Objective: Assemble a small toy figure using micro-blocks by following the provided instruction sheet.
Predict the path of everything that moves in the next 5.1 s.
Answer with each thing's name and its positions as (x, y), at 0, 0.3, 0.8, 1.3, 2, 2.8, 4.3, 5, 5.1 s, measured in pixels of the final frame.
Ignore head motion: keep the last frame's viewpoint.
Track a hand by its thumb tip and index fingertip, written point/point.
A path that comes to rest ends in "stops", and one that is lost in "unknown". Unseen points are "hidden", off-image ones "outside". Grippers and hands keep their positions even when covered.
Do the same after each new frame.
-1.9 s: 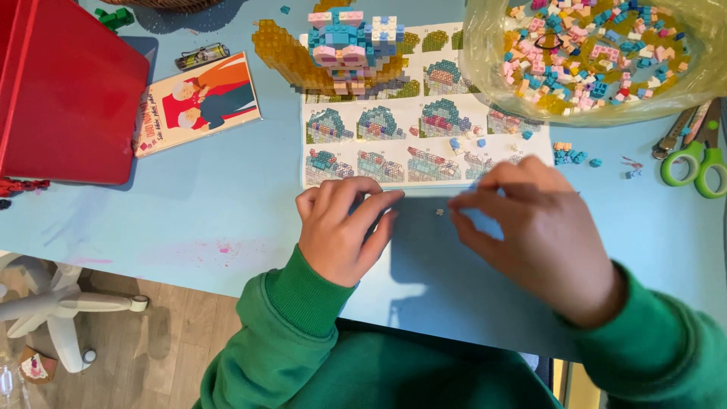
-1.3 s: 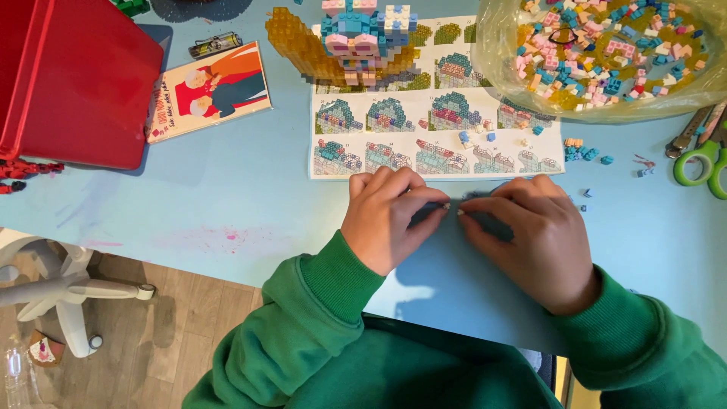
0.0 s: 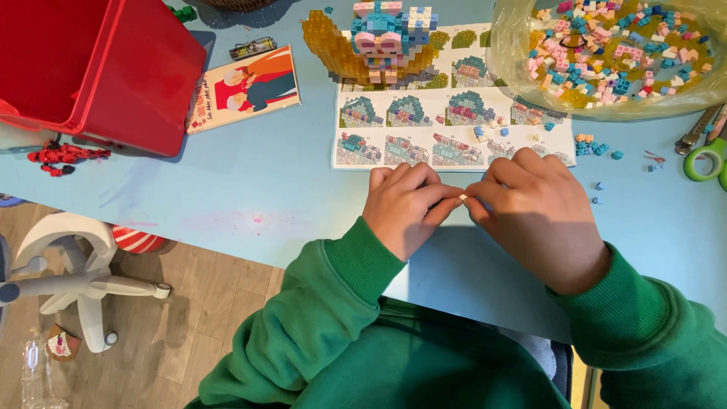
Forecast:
white micro-block: (462, 197) (465, 199) (471, 199) (490, 199) (494, 194) (507, 187) (513, 189) (462, 202) (458, 201)
light blue micro-block: hidden hidden hidden hidden hidden (491, 130) (450, 177) (436, 201) (433, 200)
left hand: (462, 198)/(463, 192) (454, 218)/(465, 194) (456, 224)/(467, 194) (434, 142)/(441, 134) (391, 162)/(383, 123) (485, 129)/(491, 126) (447, 174)/(440, 172) (430, 206)/(429, 190) (431, 197)/(429, 195)
right hand: (469, 194)/(482, 193) (474, 197)/(476, 196) (477, 201)/(473, 191) (494, 205)/(495, 196) (499, 201)/(502, 193) (512, 194)/(513, 184) (519, 196)/(518, 190) (466, 206)/(470, 197) (463, 205)/(465, 195)

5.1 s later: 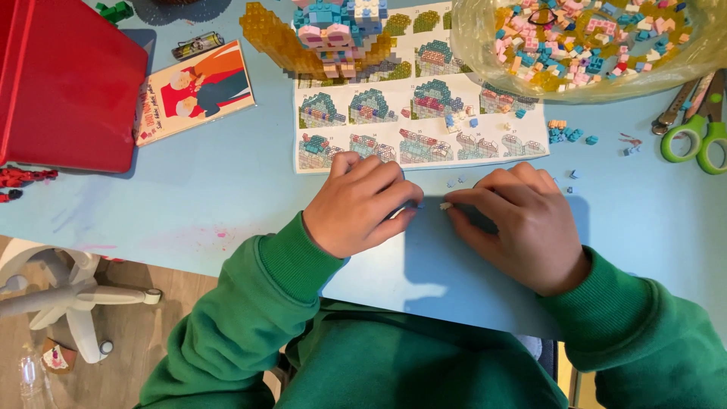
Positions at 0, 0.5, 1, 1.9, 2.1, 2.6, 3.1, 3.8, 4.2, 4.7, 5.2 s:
white micro-block: (445, 206) (429, 206) (431, 200) (425, 195) (425, 194) (425, 194) (426, 192) (425, 197) (424, 204) stops
left hand: (415, 202)/(413, 200) (411, 196)/(413, 197) (415, 200)/(423, 189) (408, 199)/(416, 183) (407, 198)/(417, 182) (407, 197)/(417, 183) (408, 196)/(416, 181) (412, 197)/(420, 186) (415, 213)/(415, 199) (412, 214)/(422, 199) (416, 203)/(409, 201)
right hand: (450, 208)/(453, 198) (433, 214)/(435, 202) (439, 206)/(439, 197) (432, 201)/(435, 194) (432, 202)/(435, 192) (431, 201)/(433, 190) (432, 199)/(434, 190) (428, 199)/(429, 192) (428, 206)/(426, 198) (434, 214)/(429, 202) (431, 211)/(432, 203)

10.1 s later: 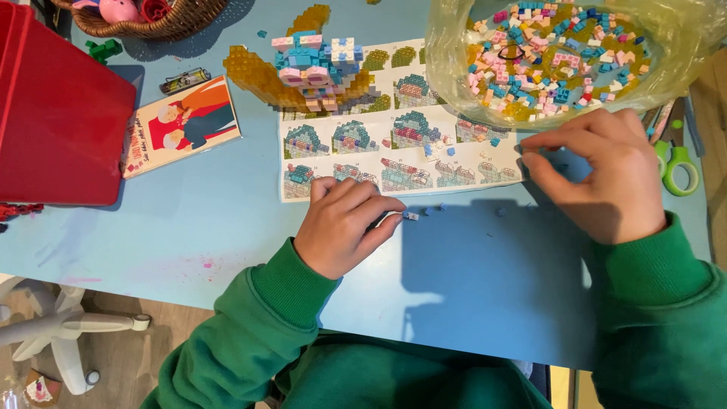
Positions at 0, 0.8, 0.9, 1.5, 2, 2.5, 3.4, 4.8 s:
white micro-block: (412, 217) (414, 218) (415, 219) (417, 215) (417, 216) (421, 218) (430, 221) (430, 221)
light blue micro-block: (406, 215) (407, 218) (408, 219) (410, 216) (410, 217) (413, 220) (419, 227) (419, 227)
left hand: (399, 213)/(400, 209) (400, 220)/(400, 217) (401, 220)/(401, 217) (403, 218)/(402, 214) (404, 220)/(401, 215) (478, 182)/(485, 132) (482, 179)/(471, 125) (469, 173)/(474, 138)
right hand: (529, 153)/(530, 141) (465, 140)/(451, 128) (467, 136)/(452, 128) (459, 141)/(442, 130) (475, 141)/(462, 122) (554, 104)/(557, 88) (506, 126)/(493, 93) (564, 120)/(568, 114)

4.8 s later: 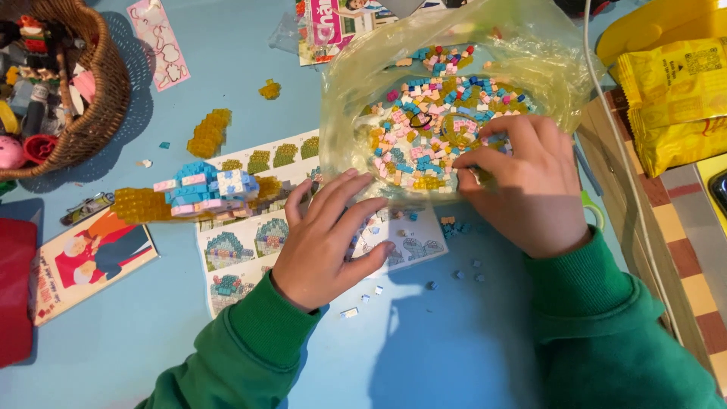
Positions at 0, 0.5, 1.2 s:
white micro-block: (351, 312) (351, 312) (355, 293)
light blue micro-block: (343, 315) (346, 308) (349, 300)
left hand: (387, 243)/(385, 207) (304, 292)/(332, 279) (361, 297)/(347, 295)
right hand: (467, 170)/(469, 165) (475, 151)/(480, 143) (395, 298)/(399, 279)

